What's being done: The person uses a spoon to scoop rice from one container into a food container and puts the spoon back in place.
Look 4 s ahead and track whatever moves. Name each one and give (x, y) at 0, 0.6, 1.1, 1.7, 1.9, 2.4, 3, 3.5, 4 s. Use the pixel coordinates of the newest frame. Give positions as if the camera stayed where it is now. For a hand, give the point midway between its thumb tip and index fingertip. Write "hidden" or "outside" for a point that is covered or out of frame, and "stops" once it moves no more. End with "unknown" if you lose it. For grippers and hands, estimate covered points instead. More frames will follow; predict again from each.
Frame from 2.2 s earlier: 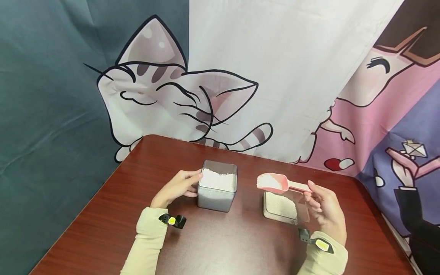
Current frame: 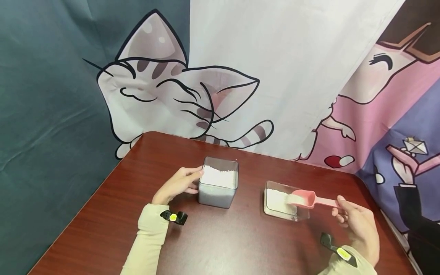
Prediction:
pink plastic scoop: (311, 199) (312, 199) (304, 194) (294, 183) (289, 180) (275, 175) (258, 172) (237, 176) (227, 178)
right hand: (337, 203) (338, 199) (332, 196) (322, 187) (316, 183) (302, 178) (282, 172) (260, 170) (241, 174)

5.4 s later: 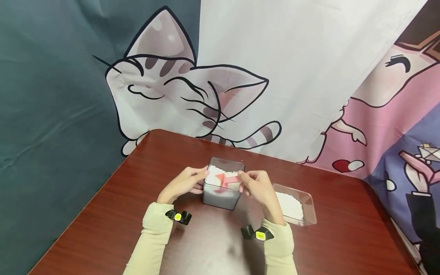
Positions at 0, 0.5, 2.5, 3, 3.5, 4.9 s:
pink plastic scoop: (226, 180) (226, 180) hidden (234, 176) (243, 173) (268, 175)

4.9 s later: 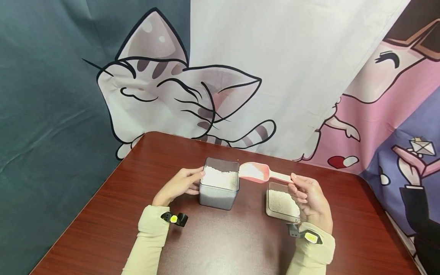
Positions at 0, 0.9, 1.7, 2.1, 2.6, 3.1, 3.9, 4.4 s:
pink plastic scoop: (263, 173) (295, 187) (308, 196) (304, 199) (307, 203) (311, 202) (311, 199) (300, 186)
right hand: (292, 183) (327, 200) (342, 214) (334, 211) (333, 209) (333, 207) (339, 205) (330, 199)

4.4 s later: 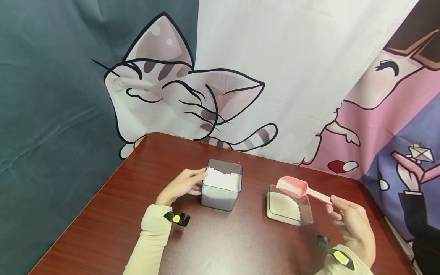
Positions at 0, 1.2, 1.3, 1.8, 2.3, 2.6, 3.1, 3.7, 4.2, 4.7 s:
pink plastic scoop: (302, 189) (257, 178) (254, 178) (237, 180) (231, 181) (229, 181) (229, 179) (232, 176) (226, 179) (226, 179)
right hand: (331, 202) (285, 180) (281, 179) (260, 179) (249, 176) (243, 176) (242, 172) (247, 171) (239, 177) (242, 176)

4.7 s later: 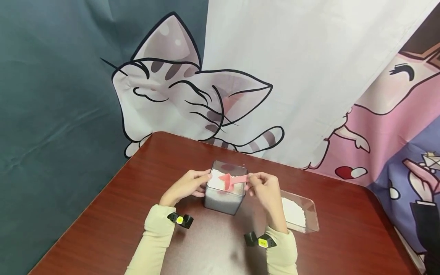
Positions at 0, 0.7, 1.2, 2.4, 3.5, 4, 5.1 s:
pink plastic scoop: (230, 181) (229, 182) (229, 181) (231, 180) (231, 180) (233, 179) (241, 177)
right hand: (247, 179) (242, 180) (243, 180) (251, 180) (254, 179) (256, 178) (264, 179)

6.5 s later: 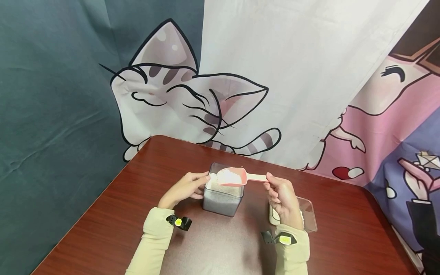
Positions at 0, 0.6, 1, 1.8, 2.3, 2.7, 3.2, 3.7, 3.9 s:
pink plastic scoop: (241, 177) (243, 177) (251, 177) (281, 183) (292, 187) (303, 191) (313, 196) stops
right hand: (267, 178) (268, 178) (278, 180) (310, 189) (323, 197) (335, 203) (345, 211) stops

